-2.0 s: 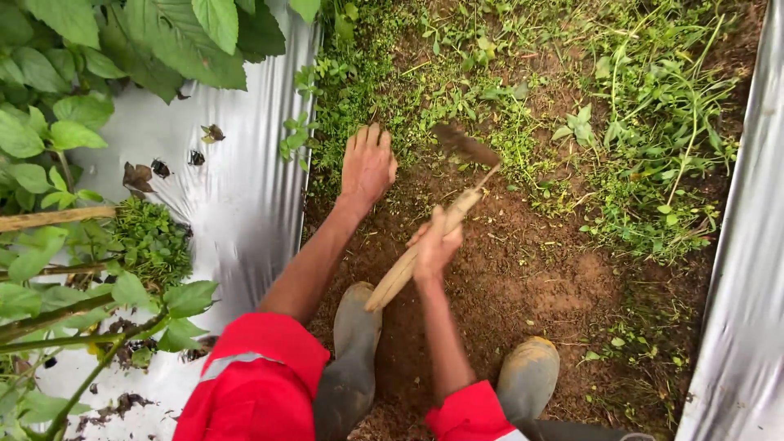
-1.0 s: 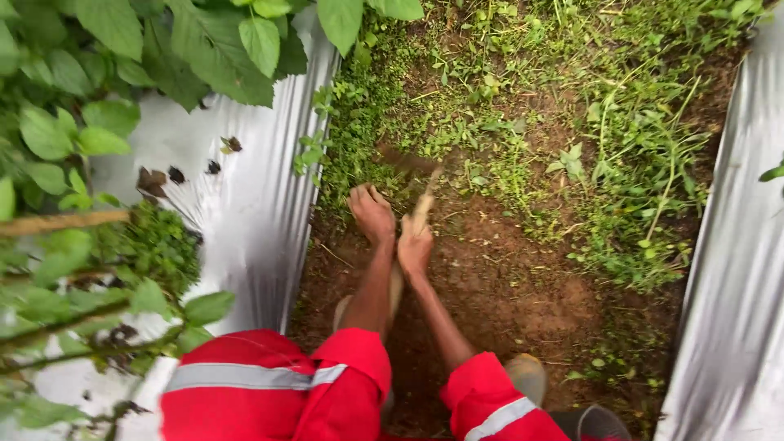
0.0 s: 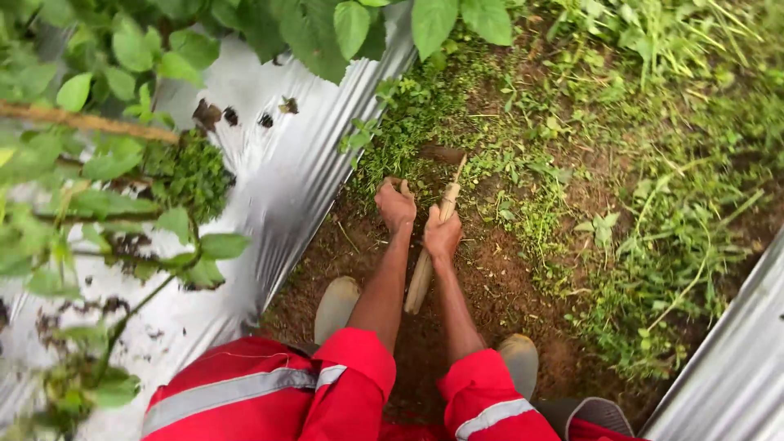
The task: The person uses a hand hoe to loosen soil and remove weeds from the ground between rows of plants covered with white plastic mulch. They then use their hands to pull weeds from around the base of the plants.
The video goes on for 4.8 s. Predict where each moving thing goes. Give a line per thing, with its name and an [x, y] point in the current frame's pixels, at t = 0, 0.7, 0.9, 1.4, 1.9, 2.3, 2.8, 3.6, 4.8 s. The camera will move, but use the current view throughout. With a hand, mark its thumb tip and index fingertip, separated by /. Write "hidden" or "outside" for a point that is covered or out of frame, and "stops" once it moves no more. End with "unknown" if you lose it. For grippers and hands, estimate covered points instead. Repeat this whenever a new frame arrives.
hand hoe with wooden handle: [447, 205] [496, 193] [510, 201] [490, 208] [482, 209] [482, 209] [423, 219] [456, 210] [452, 223]
left hand: [402, 181]/[400, 185] [411, 187]/[402, 185] [432, 168]/[432, 153] [428, 175]/[428, 161] [300, 112]/[290, 102] [412, 178]/[388, 171] [390, 188]/[389, 184] [388, 193]/[388, 189] [390, 189]/[372, 184]
right hand: [430, 207]/[434, 215] [481, 195]/[478, 200] [493, 197]/[490, 203] [473, 204]/[474, 210] [463, 209]/[463, 212] [465, 206]/[464, 217] [411, 221]/[411, 230] [440, 202]/[437, 209] [432, 222]/[431, 226]

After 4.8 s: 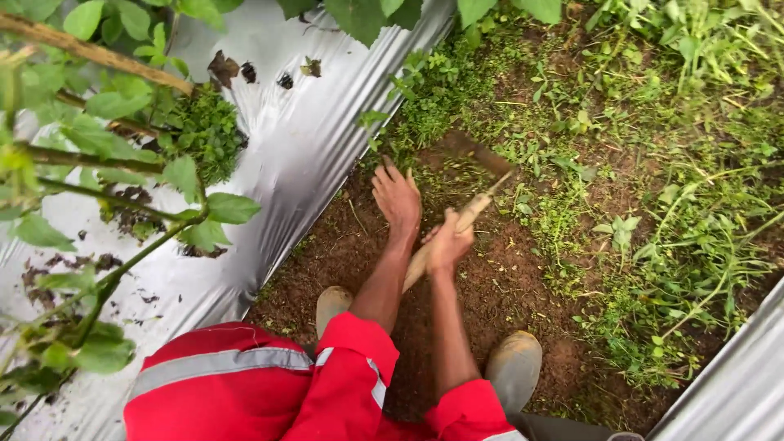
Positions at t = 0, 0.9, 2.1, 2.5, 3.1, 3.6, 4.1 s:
hand hoe with wooden handle: [470, 212] [440, 195] [453, 202] [454, 201] [460, 218] [411, 248] [466, 208]
broad-leaved weed sprig: [371, 120] [371, 120] [371, 120] [371, 120] [371, 120] [371, 120] [352, 191]
left hand: [408, 171]/[389, 164] [405, 181]/[401, 180] [405, 184]/[402, 181] [407, 186]/[403, 184] [398, 194]/[393, 190] [408, 173]/[387, 150] [402, 188]/[384, 162]
right hand: [450, 209]/[448, 214] [425, 201]/[428, 205] [436, 209]/[438, 211] [438, 214]/[444, 215] [441, 215]/[439, 224] [395, 252]/[394, 257] [450, 204]/[443, 216]

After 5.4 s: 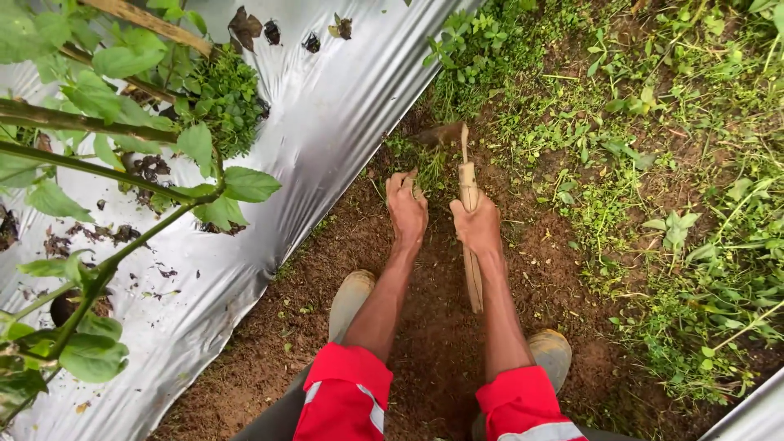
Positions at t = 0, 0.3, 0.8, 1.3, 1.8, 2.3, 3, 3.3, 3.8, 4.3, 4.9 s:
hand hoe with wooden handle: [468, 190] [489, 184] [479, 188] [503, 189] [512, 187] [489, 177] [471, 187] [492, 190] [493, 192] [458, 223] [508, 182]
clump of small green weeds: [423, 169] [431, 182] [441, 195] [439, 212] stops
left hand: [416, 191]/[416, 173] [421, 204]/[422, 184] [432, 216]/[435, 193] [400, 146]/[406, 165] [401, 140]/[398, 148] [410, 181]/[403, 181] [409, 185]/[409, 168] [419, 180]/[416, 151] [418, 192]/[418, 187] [417, 170]/[409, 159] [445, 203]/[437, 178]
right hand: [455, 203]/[458, 206] [471, 195]/[472, 193] [463, 202]/[467, 201] [489, 206]/[491, 207] [496, 201]/[497, 203] [470, 187]/[475, 190] [453, 204]/[456, 200] [477, 208]/[484, 204] [474, 195]/[475, 202] [438, 227]/[439, 232] [500, 170]/[493, 183]

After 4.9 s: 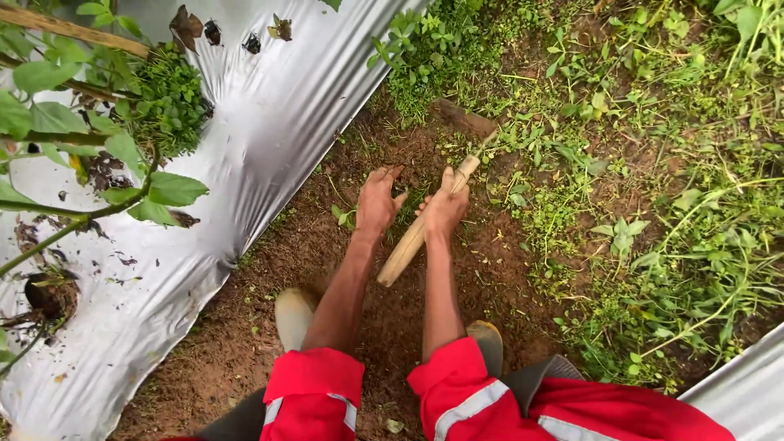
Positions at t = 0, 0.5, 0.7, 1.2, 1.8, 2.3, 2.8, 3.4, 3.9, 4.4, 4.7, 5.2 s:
hand hoe with wooden handle: [459, 180] [443, 209] [417, 239] [396, 256] [373, 267] [380, 231] [398, 214] [373, 200] [392, 202] [370, 255] [379, 255] [402, 254]
left hand: [406, 196]/[399, 170] [404, 203]/[397, 186] [393, 204]/[384, 191] [372, 215]/[367, 190] [346, 223]/[361, 209] [326, 203]/[338, 178] [332, 209]/[348, 195] [332, 206]/[346, 194] [333, 213]/[347, 197] [358, 212]/[357, 193] [354, 210]/[356, 190] [308, 175]/[319, 181]
right hand: [450, 169]/[446, 180] [431, 202]/[435, 212] [404, 233]/[404, 243] [385, 249]/[384, 254] [361, 260]/[361, 266] [366, 224]/[364, 230] [385, 205]/[382, 210] [360, 200]/[362, 204] [378, 192]/[377, 201] [357, 254]/[358, 261] [366, 256]/[369, 264] [387, 252]/[388, 260]

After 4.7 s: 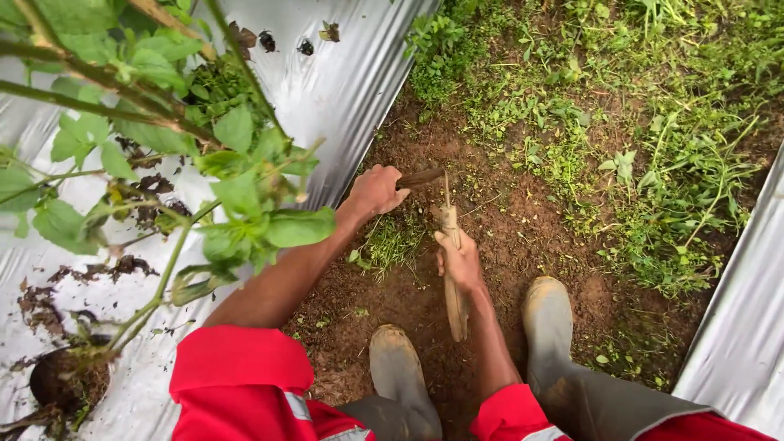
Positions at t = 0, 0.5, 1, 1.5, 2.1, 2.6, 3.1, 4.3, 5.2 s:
hand hoe with wooden handle: [450, 229] [475, 218] [443, 235] [439, 227] [450, 206] [455, 207] [465, 200] [437, 206] [437, 205]
left hand: [409, 199]/[400, 184] [356, 178]/[369, 180] [369, 231]/[386, 215] [374, 220]/[372, 225] [381, 206]/[383, 207] [384, 205]/[379, 211] [383, 209]/[379, 213] [383, 208]/[377, 214] [370, 214]/[371, 218]
right hand: [438, 233]/[440, 242] [460, 221]/[460, 231] [433, 232]/[431, 242] [426, 229]/[427, 241] [438, 208]/[437, 216] [439, 207]/[440, 214] [448, 199]/[447, 204] [420, 210]/[421, 212] [420, 208]/[422, 212]

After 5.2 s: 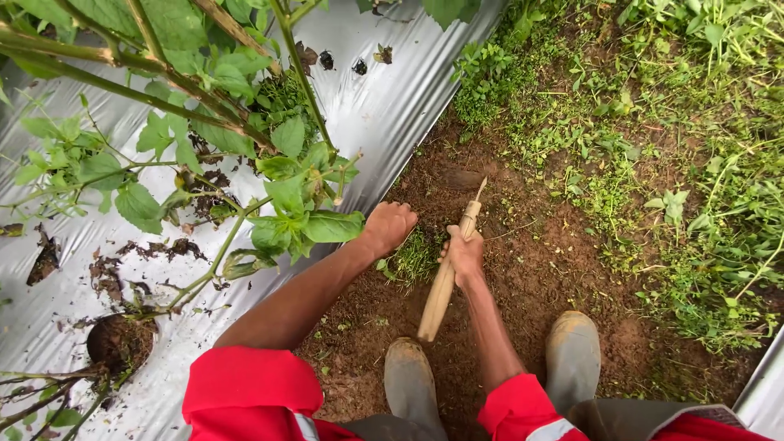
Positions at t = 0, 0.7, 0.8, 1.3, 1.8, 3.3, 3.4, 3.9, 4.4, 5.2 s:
hand hoe with wooden handle: [467, 224] [475, 228] [497, 220] [499, 220] [459, 236] [506, 233] [503, 232] [490, 245] [491, 251] [477, 282]
left hand: [401, 226]/[402, 230] [412, 223]/[411, 224] [414, 223]/[413, 228] [410, 225]/[407, 231] [414, 230]/[408, 232] [418, 206]/[422, 207] [418, 220]/[422, 222] [398, 251]/[393, 255] [385, 252]/[386, 250] [349, 230]/[344, 231]
right hand: [449, 226]/[451, 230] [457, 229]/[455, 235] [481, 212]/[477, 221] [482, 215]/[479, 222] [443, 242]/[444, 251] [486, 234]/[488, 244] [486, 234]/[487, 244] [474, 240]/[471, 253] [475, 251]/[487, 257] [324, 125]/[318, 136]

